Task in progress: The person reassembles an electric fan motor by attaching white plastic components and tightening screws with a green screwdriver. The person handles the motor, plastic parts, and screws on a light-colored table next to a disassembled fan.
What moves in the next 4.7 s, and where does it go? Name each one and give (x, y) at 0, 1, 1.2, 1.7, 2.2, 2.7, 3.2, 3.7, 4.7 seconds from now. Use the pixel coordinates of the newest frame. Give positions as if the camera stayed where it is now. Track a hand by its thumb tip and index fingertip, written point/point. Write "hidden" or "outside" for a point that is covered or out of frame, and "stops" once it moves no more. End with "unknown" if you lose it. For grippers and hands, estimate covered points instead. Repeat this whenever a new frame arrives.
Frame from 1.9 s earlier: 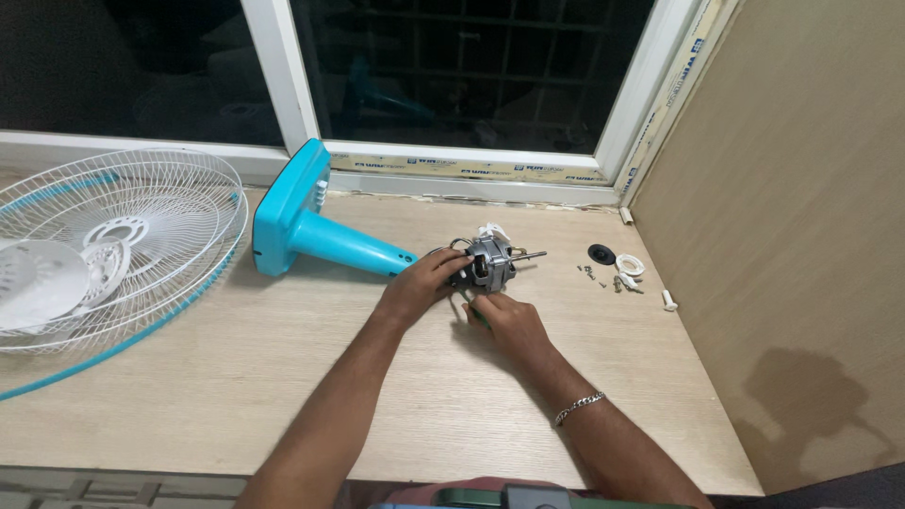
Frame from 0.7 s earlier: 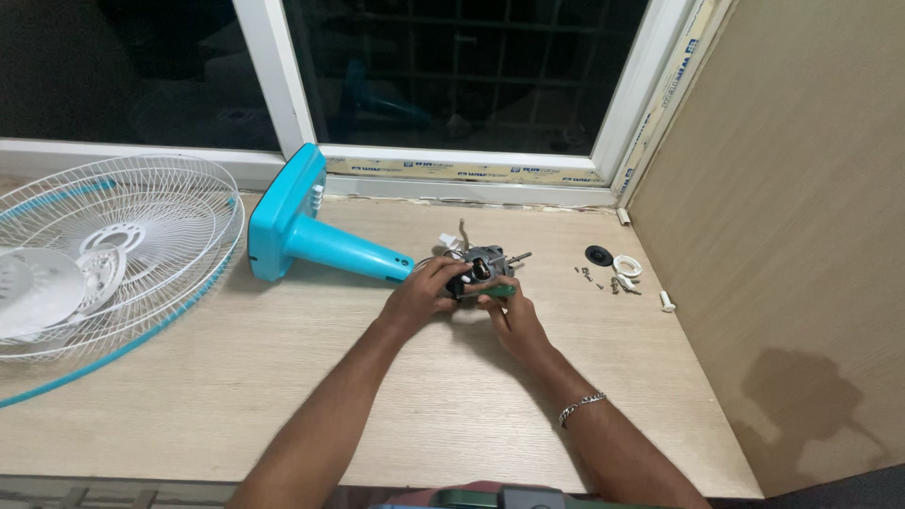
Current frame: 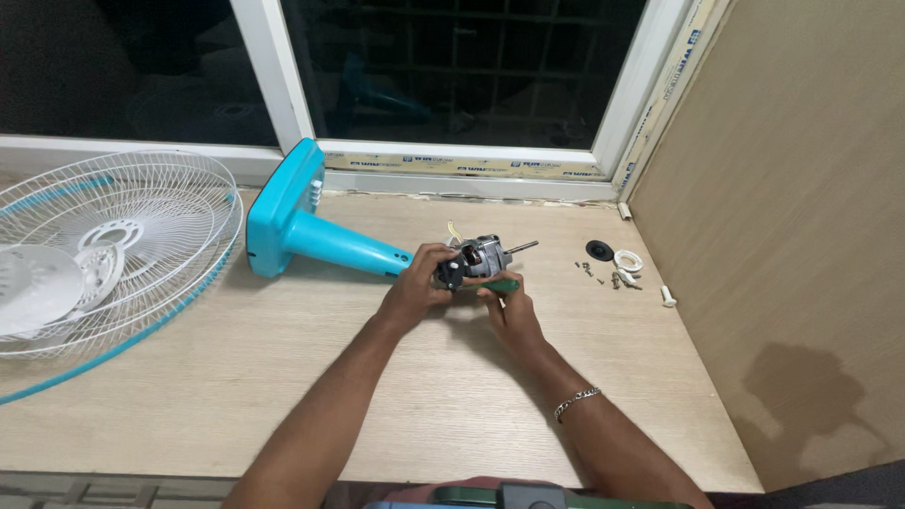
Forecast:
right hand: (482, 291)/(496, 277) (469, 295)/(467, 275) (474, 295)/(463, 277) (470, 291)/(466, 285) (480, 302)/(473, 289) (473, 311)/(480, 299) (469, 309)/(474, 311) (469, 308)/(477, 305) (483, 303)/(481, 302)

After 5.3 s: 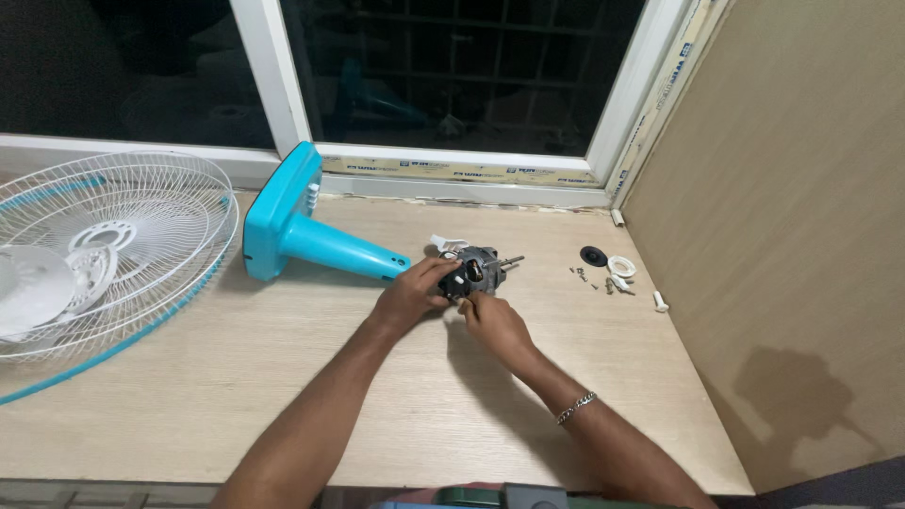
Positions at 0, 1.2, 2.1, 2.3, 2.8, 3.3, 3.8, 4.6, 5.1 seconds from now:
green screwdriver: hidden hidden hidden hidden hidden hidden (502, 280) (491, 293) (491, 295)
right hand: (468, 304)/(469, 314) (470, 311)/(474, 310) (466, 320)/(470, 321) (474, 317)/(474, 312) (467, 306)/(458, 315) (471, 303)/(466, 313) (502, 278)/(507, 286) (484, 293)/(487, 295) (482, 296)/(485, 300)

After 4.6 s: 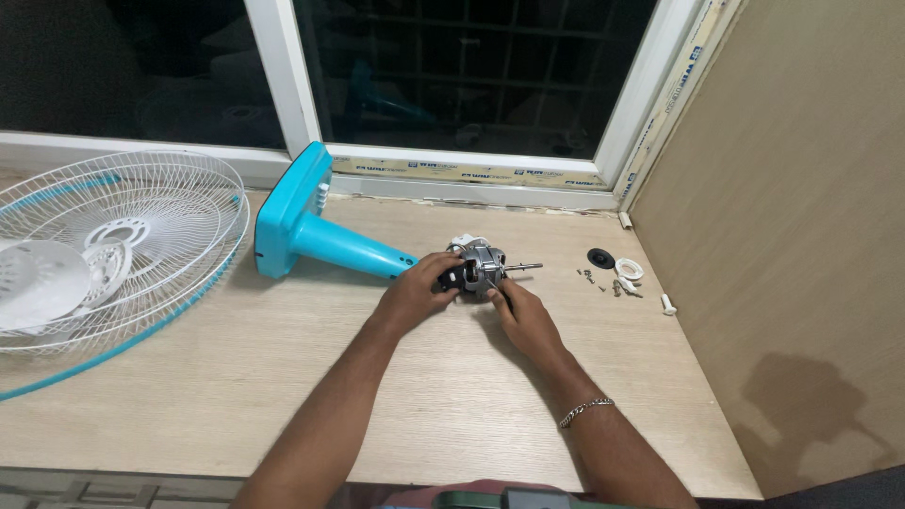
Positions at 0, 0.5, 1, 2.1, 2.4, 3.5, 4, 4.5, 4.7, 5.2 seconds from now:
green screwdriver: (498, 291) (497, 294) (496, 300) (486, 301) (483, 304) (489, 300) stops
right hand: (491, 291)/(494, 294) (488, 295)/(491, 299) (486, 299)/(489, 300) (481, 310)/(475, 291) (476, 307)/(472, 298) (483, 309)/(482, 294) (480, 311)/(479, 298) (481, 312)/(480, 298) (481, 310)/(479, 294) (481, 305)/(490, 303)

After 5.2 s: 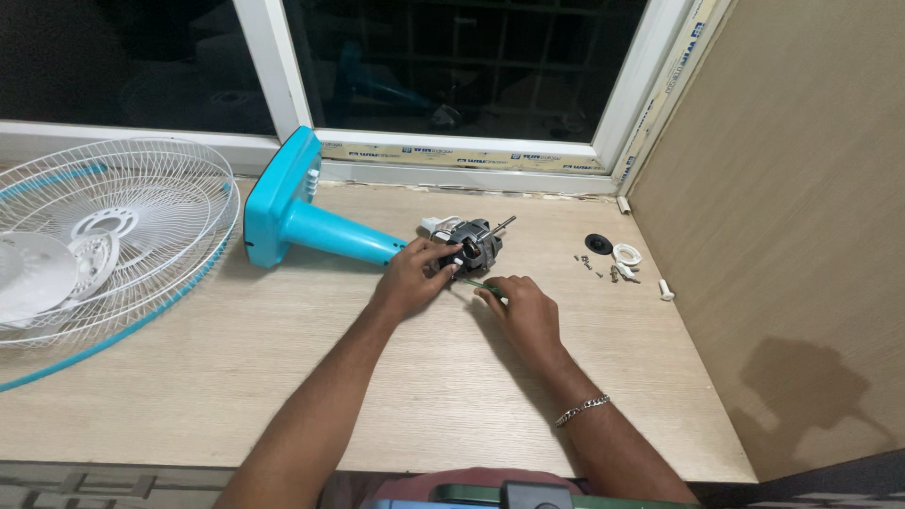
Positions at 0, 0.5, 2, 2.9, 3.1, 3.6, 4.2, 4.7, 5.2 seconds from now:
green screwdriver: (486, 287) (476, 303) (471, 290) (473, 285) (471, 287) (471, 288) hidden hidden hidden
right hand: (478, 294)/(487, 291) (461, 314)/(474, 303) (467, 304)/(475, 292) (475, 294)/(483, 297) (474, 289)/(476, 296) (473, 301)/(478, 306) (474, 294)/(483, 295) (470, 285)/(469, 298) (469, 290)/(460, 306)

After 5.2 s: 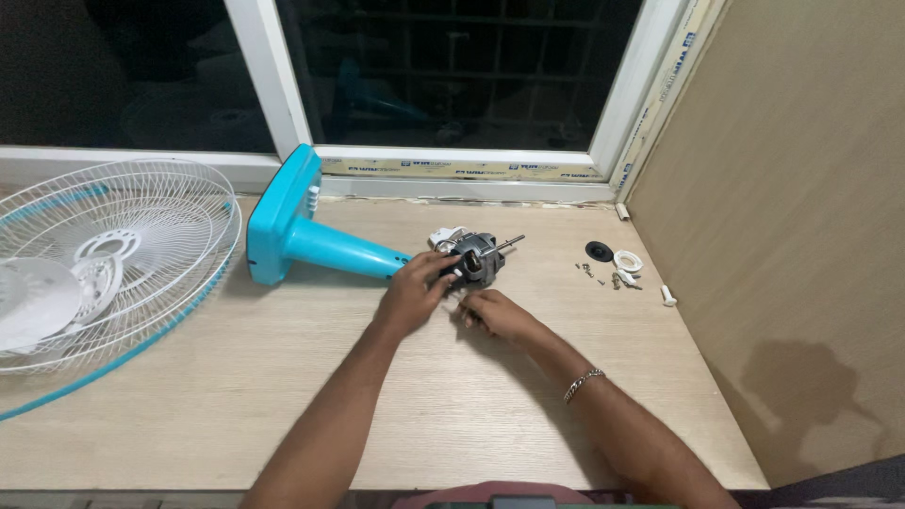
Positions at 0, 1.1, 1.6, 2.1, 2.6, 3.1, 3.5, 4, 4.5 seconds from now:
small metal bolt: (615, 281) (615, 281) (583, 282) (550, 282) (518, 282) (505, 291) (501, 291) stops
left hand: (454, 278)/(459, 255) (450, 280)/(448, 245) (449, 279)/(449, 246) (454, 289)/(455, 240) (513, 302)/(518, 273) (499, 299)/(502, 279) (495, 300)/(493, 276) (492, 299)/(488, 273) (491, 299)/(485, 272)
right hand: (467, 298)/(458, 315) (557, 285)/(568, 285) (612, 280)/(626, 282) (618, 277)/(626, 279) (525, 289)/(523, 287) (513, 287)/(505, 289) (513, 286)/(505, 286) (512, 292)/(505, 285) (509, 293)/(501, 288)

